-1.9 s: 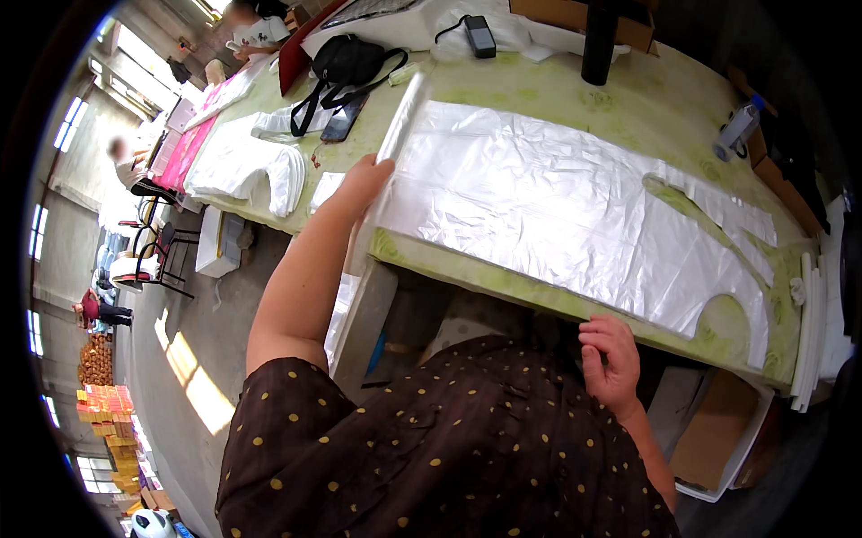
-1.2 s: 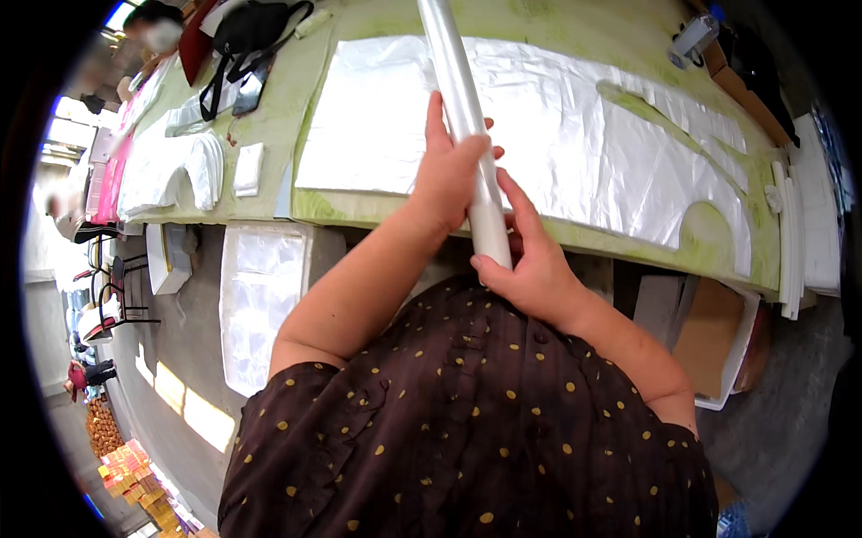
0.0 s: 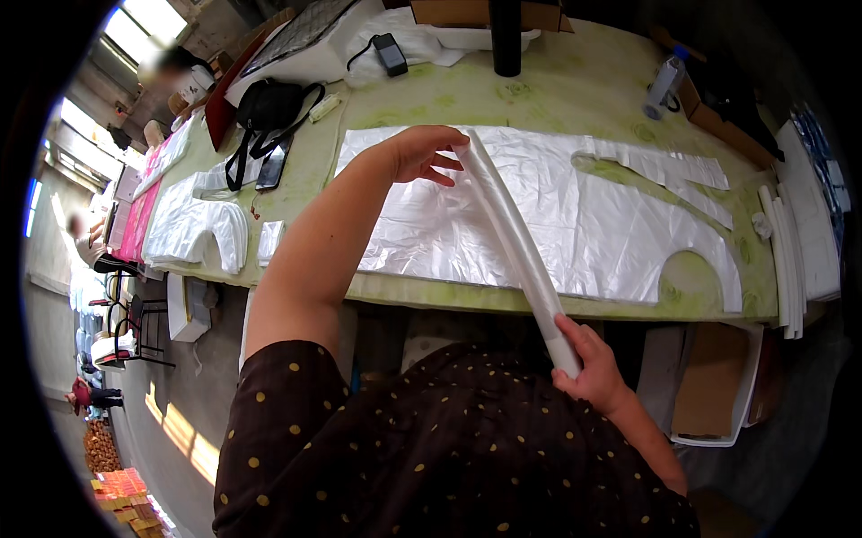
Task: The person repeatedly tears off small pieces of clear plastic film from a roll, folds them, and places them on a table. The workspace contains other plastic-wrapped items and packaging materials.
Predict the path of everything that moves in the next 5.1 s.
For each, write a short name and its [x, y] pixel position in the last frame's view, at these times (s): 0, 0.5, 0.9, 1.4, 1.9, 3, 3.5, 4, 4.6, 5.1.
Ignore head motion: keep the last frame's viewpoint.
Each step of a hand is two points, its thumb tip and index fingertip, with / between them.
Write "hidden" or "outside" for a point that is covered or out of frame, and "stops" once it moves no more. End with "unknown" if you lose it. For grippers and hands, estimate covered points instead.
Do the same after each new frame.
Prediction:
white rolling tube: [523, 253] [526, 263] [595, 375] [612, 247] [556, 175] [596, 180] stops
thin clear plastic apron: [510, 229] [511, 237] [509, 235] [500, 236] [495, 250] [501, 227] [504, 231] [499, 272] [498, 248] [501, 253]
left hand: [467, 137]/[469, 141] [466, 153]/[464, 158] [467, 155]/[461, 149] [508, 315]/[530, 252] [487, 314]/[523, 299] [487, 266]/[462, 200] [517, 272]/[513, 217] [491, 306]/[503, 255] [484, 251]/[478, 208] [503, 263]/[503, 223]
right hand: [558, 372]/[559, 314] [568, 375]/[579, 309] [627, 460]/[630, 431] [646, 353]/[658, 323] [623, 234]/[628, 205] [517, 243]/[524, 246] [517, 238]/[527, 234] [529, 305]/[528, 286] [519, 256]/[525, 256] [520, 246]/[524, 230]

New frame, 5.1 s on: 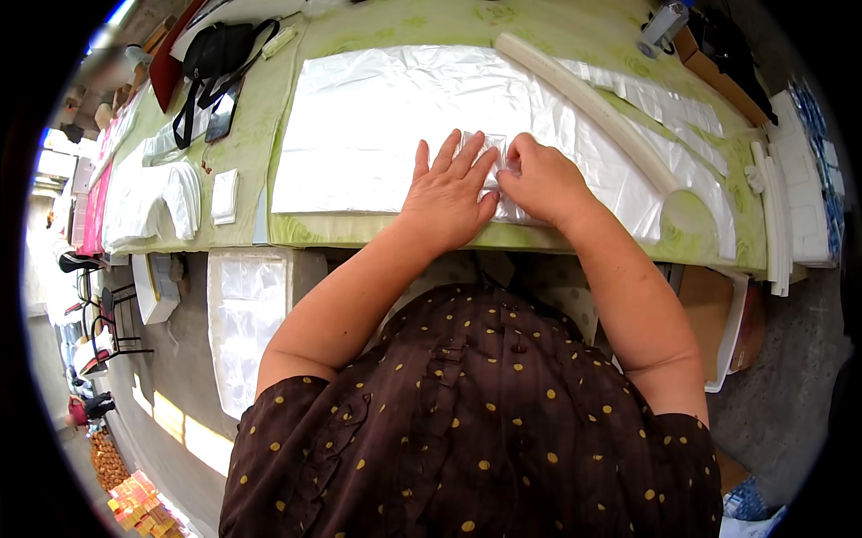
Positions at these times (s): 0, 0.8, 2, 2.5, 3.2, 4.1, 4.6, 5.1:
white rolling tube: [595, 105] [595, 105] [595, 105] [595, 105] [570, 168] [568, 180] stops
thin clear plastic apron: [494, 182] [466, 287] [221, 197] stops
thin clear plastic apron: [509, 121] [509, 121] [509, 121] [509, 121] [509, 121] [589, 175] [595, 112] [474, 136]
left hand: [491, 194]/[489, 149] [469, 254]/[480, 248] [254, 175]/[230, 165] [238, 180]/[206, 159] [572, 225]/[584, 179] [625, 190]/[619, 181] [609, 79]/[604, 72] [408, 102]/[403, 62]
right hand: [509, 175]/[511, 158] [490, 266]/[490, 230] [497, 254]/[493, 238] [586, 206]/[593, 182] [564, 280]/[590, 226] [644, 211]/[656, 183] [647, 189]/[671, 144] [605, 234]/[609, 213]

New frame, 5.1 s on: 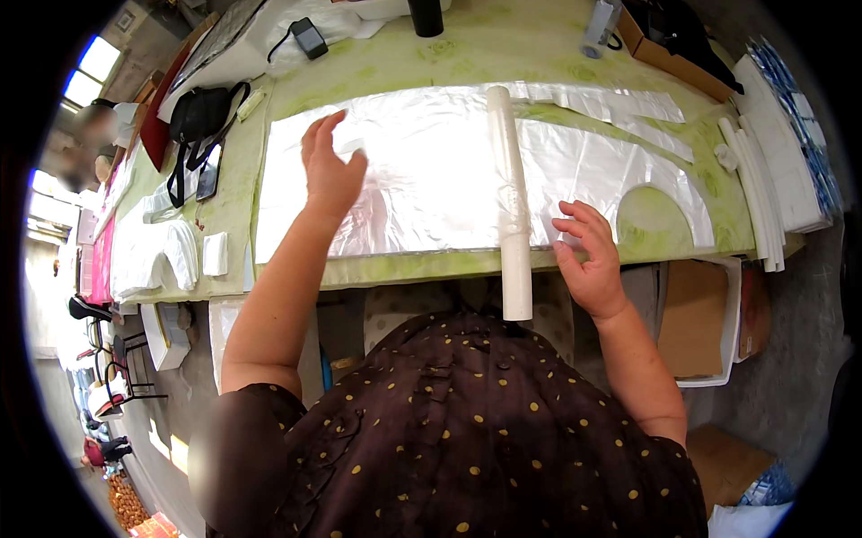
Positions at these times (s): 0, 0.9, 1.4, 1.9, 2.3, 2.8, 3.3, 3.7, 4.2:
white rolling tube: [510, 199] [490, 199] [450, 200] [434, 206] [414, 206] [415, 209] [401, 207] [379, 206] [296, 201]
thin clear plastic apron: [424, 175] [413, 169] [414, 165] [379, 171] [362, 170] [351, 175] [347, 173] [338, 179] [293, 169]
left hand: [361, 153]/[350, 118] [491, 196]/[510, 166] [460, 219]/[465, 180] [442, 220]/[446, 182] [409, 210]/[416, 194] [429, 213]/[429, 176] [396, 241]/[413, 224] [409, 237]/[402, 198] [330, 209]/[289, 176]
right hand: [559, 247]/[558, 226] [491, 258]/[485, 233] [495, 157]/[506, 125] [409, 238]/[386, 210] [420, 260]/[409, 248] [422, 282]/[407, 272] [445, 306]/[430, 299] [460, 310]/[450, 305] [486, 306]/[479, 300]

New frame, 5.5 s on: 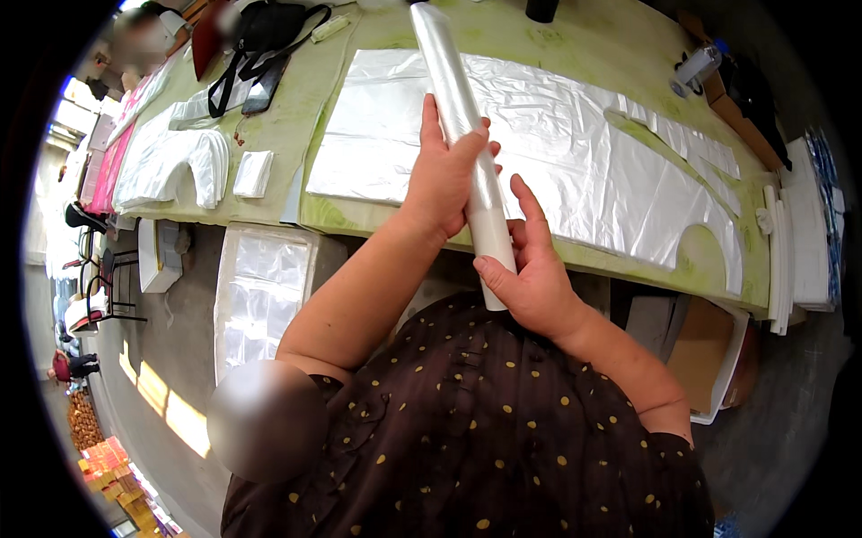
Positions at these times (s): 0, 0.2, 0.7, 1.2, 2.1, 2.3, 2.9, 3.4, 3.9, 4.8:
white rolling tube: [469, 151] [492, 170] [560, 202] [568, 210] [608, 325] [638, 299] [585, 120] [585, 116] [603, 127] [603, 127]
thin clear plastic apron: [457, 114] [482, 138] [542, 176] [547, 188] [521, 165] [531, 166] [527, 200] [530, 210] [528, 239] [531, 171]
left hand: [480, 131]/[445, 99] [514, 188]/[462, 130] [505, 95]/[476, 67] [512, 95]/[513, 99] [477, 82]/[473, 63] [499, 127]/[500, 75] [507, 260]/[546, 245] [513, 257]/[551, 217] [506, 249]/[534, 200] [512, 209]/[509, 154]
right hand: [480, 268]/[509, 187] [502, 278]/[517, 205] [571, 324]/[587, 264] [581, 330]/[594, 275] [618, 413]/[629, 380] [630, 395]/[646, 360] [637, 187]/[642, 156] [626, 183]/[633, 145] [541, 271]/[517, 256] [540, 188]/[548, 194]

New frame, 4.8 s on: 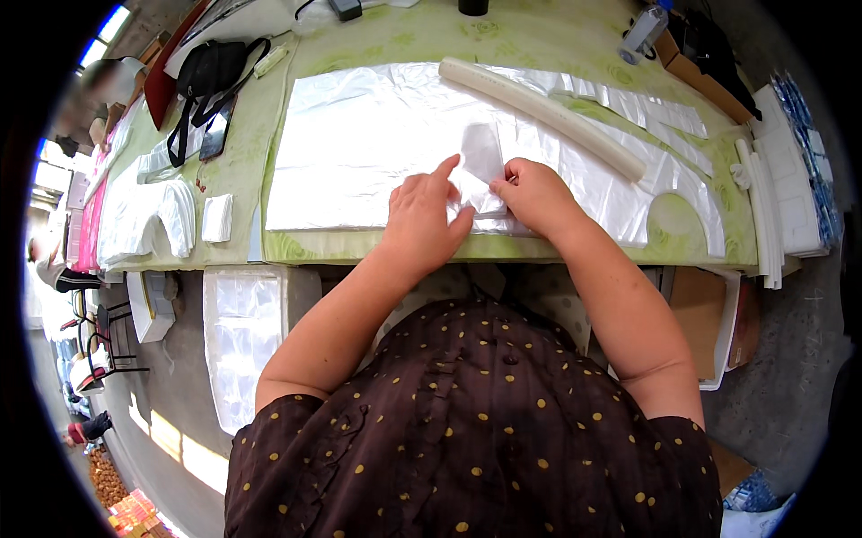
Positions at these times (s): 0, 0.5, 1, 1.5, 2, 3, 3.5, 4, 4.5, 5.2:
thin clear plastic apron: [483, 168] [485, 204] [477, 222] [476, 210] [473, 188] [477, 185] [473, 281] [312, 224] [220, 213] [216, 216]
left hand: [467, 212]/[455, 156] [479, 247]/[476, 186] [453, 234]/[464, 202] [445, 220]/[459, 202] [445, 201]/[441, 198] [446, 275]/[455, 268] [466, 269]/[470, 255] [307, 231]/[310, 212] [211, 210]/[209, 203] [342, 193]/[317, 140]
right hand: [493, 184]/[503, 189] [505, 229]/[512, 203] [516, 230]/[499, 201] [502, 218]/[493, 202] [497, 198]/[500, 200] [493, 203]/[489, 162] [481, 257]/[481, 235] [480, 228]/[478, 208] [494, 234]/[491, 224] [621, 173]/[627, 143]

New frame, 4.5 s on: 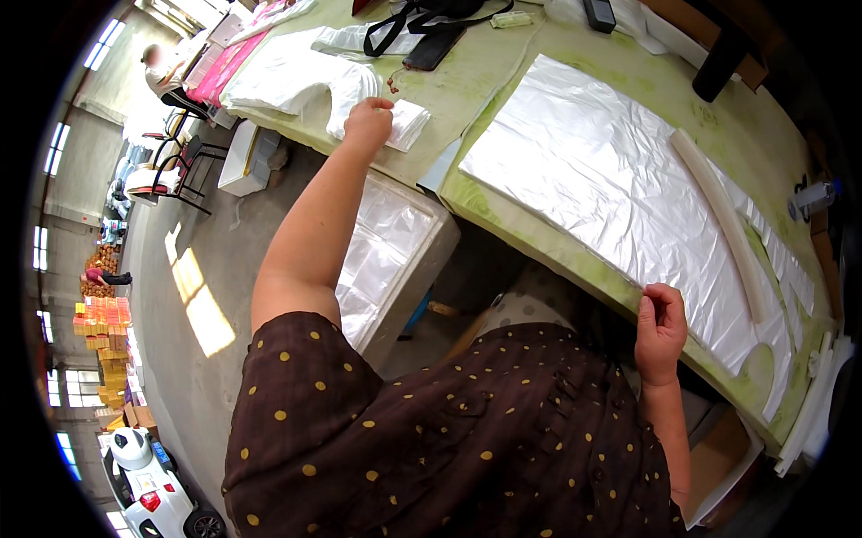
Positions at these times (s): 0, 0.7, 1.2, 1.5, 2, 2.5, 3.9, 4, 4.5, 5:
white rolling tube: [726, 218] [724, 221] [698, 285] [702, 287] [702, 287] [702, 287] [698, 282] [692, 277] [652, 248] [649, 244]
thin clear plastic apron: [640, 195] [640, 195] [640, 195] [640, 195] [683, 269] [709, 273] [623, 190] [617, 189] [609, 188] [604, 187]
left hand: [392, 114]/[391, 106] [550, 185]/[556, 124] [685, 321]/[712, 283] [713, 337]/[737, 309] [724, 324]/[720, 316] [774, 318]/[763, 292] [673, 262]/[693, 233] [686, 264]/[711, 245] [663, 261]/[681, 235] [653, 256]/[671, 234]
right hand: [645, 300]/[648, 291] [746, 310]/[762, 288] [658, 365]/[694, 337] [695, 352]/[707, 333] [707, 387]/[714, 372] [752, 322]/[780, 301] [669, 316]/[681, 293] [670, 315]/[681, 293] [684, 250]/[702, 225] [700, 228]/[726, 210]

